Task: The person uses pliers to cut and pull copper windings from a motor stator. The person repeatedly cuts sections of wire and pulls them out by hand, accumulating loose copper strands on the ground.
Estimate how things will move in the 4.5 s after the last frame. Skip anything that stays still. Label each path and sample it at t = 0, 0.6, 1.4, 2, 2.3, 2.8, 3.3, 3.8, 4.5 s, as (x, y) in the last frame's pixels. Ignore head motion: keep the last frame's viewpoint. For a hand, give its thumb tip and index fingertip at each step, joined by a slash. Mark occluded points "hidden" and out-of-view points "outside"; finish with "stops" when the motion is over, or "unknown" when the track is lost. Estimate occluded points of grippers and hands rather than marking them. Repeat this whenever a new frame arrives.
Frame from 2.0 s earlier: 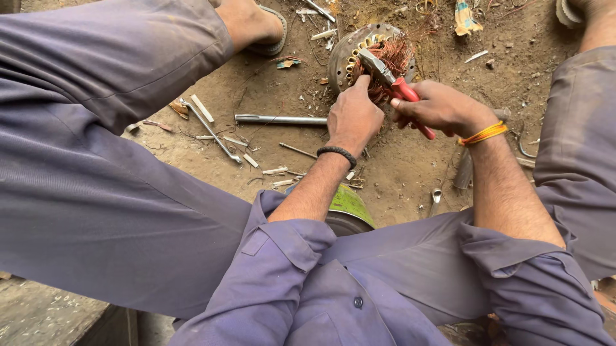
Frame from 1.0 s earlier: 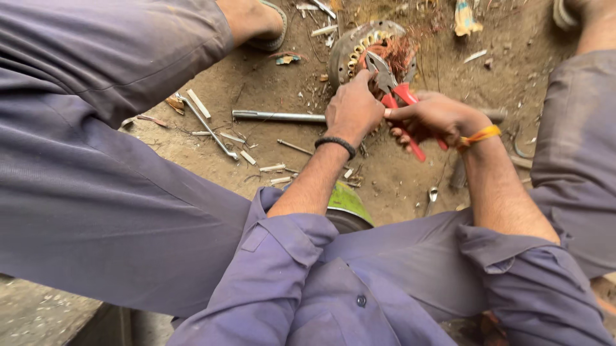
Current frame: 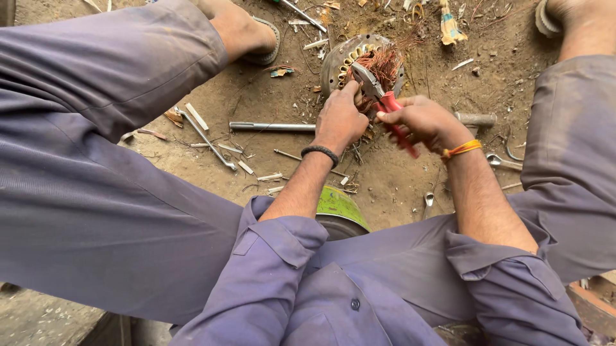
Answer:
red-handled pliers: (385, 100) (382, 99) (521, 42) (403, 111) (412, 113) (404, 113) (402, 110) (407, 125) (393, 120)
left hand: (358, 114)/(355, 97) (356, 90)/(353, 94) (346, 127)/(346, 106) (350, 88)/(349, 81) (360, 87)/(360, 86) (342, 81)/(343, 85) (353, 79)/(346, 85) (368, 88)/(361, 106) (348, 81)/(342, 87)
right hand: (379, 117)/(384, 123) (378, 116)/(385, 135) (519, 31)/(494, 38) (394, 129)/(400, 137) (402, 129)/(414, 142) (396, 127)/(405, 138) (395, 124)/(406, 135) (399, 139)/(413, 154) (388, 138)/(398, 146)

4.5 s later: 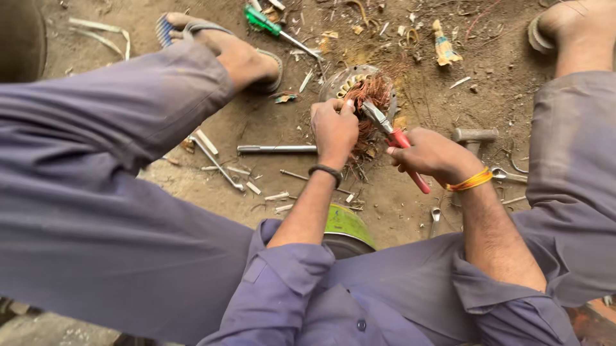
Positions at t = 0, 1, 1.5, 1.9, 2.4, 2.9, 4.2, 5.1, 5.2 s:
red-handled pliers: (395, 136) (398, 116) (408, 103) (409, 110) (395, 113) (389, 118) (481, 78) (391, 121) (398, 126)
left hand: (349, 101)/(344, 108) (358, 99)/(360, 95) (376, 106)/(374, 101) (384, 111)/(378, 111) (370, 111)/(367, 115) (367, 114)/(362, 118) (369, 163)/(354, 135) (339, 117)/(330, 116) (346, 124)/(336, 117)
right hand: (391, 155)/(401, 162) (392, 135)/(401, 144) (409, 120)/(421, 127) (405, 132)/(418, 131) (399, 131)/(407, 137) (386, 138)/(395, 147) (474, 107)/(443, 100) (388, 146)/(394, 161) (394, 150)/(402, 164)

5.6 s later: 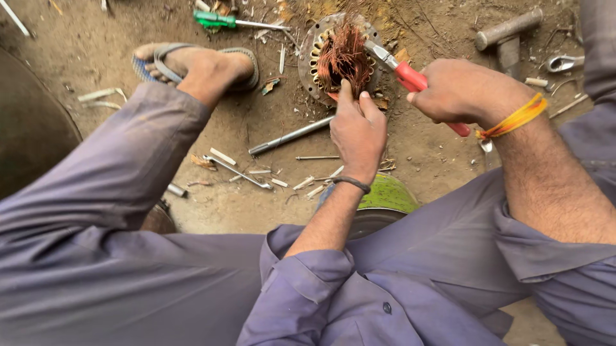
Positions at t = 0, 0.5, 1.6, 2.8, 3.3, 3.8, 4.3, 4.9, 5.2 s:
red-handled pliers: (406, 74) (417, 71) (440, 25) (461, 22) (423, 53) (402, 38) (407, 63) (397, 50) (398, 61)
left hand: (365, 94)/(341, 80) (390, 86)/(354, 69) (450, 63)/(392, 56) (463, 18)/(496, 49) (409, 86)/(407, 94) (362, 89)/(357, 94) (369, 86)/(367, 89) (359, 85)/(348, 81) (372, 77)/(343, 65)
right hand: (413, 103)/(437, 110) (435, 94)/(434, 78) (471, 42)/(507, 19) (491, 46)/(506, 35) (434, 75)/(438, 69) (445, 51)/(450, 34) (406, 82)/(409, 70) (407, 82)/(408, 73) (410, 82)/(423, 89)

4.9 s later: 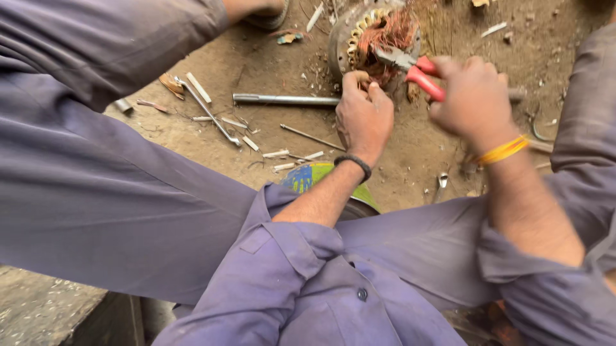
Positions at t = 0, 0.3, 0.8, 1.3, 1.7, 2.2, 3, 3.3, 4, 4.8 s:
red-handled pliers: (416, 69) (414, 79) (417, 73) (417, 72) (422, 82) (422, 80) (421, 82) (409, 78) (529, 62) (449, 71)
left hand: (373, 83)/(364, 75) (387, 81)/(364, 58) (399, 87)/(367, 53) (389, 82)/(371, 81) (372, 75)/(369, 71) (372, 73)/(369, 64) (365, 75)/(366, 65) (365, 72)/(359, 62) (396, 85)/(395, 86) (366, 76)/(359, 64)
right hand: (412, 101)/(413, 95) (416, 102)/(421, 114) (421, 106)/(424, 100) (424, 107)/(425, 95) (442, 113)/(429, 96) (445, 110)/(434, 102) (437, 109)/(437, 113) (428, 103)/(419, 97) (536, 92)/(518, 64) (474, 110)/(447, 90)

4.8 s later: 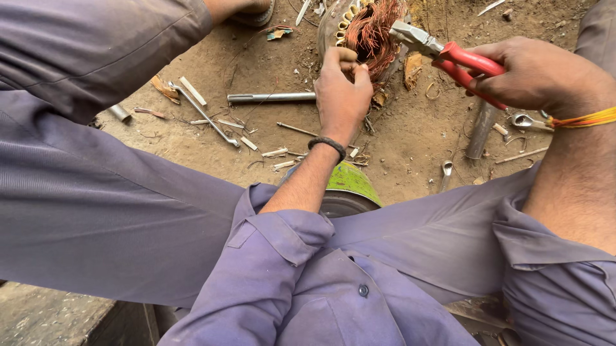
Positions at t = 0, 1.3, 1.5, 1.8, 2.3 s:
red-handled pliers: (447, 55) (443, 67) (438, 67) (445, 72) (446, 64)
left hand: (361, 67)/(352, 55) (382, 86)/(361, 52) (390, 95)/(375, 60) (397, 84)/(365, 52) (403, 85)/(388, 61)
right hand: (475, 93)/(446, 74) (473, 101)/(449, 87) (473, 99)/(455, 86) (471, 103)/(456, 85) (488, 87)/(460, 62)

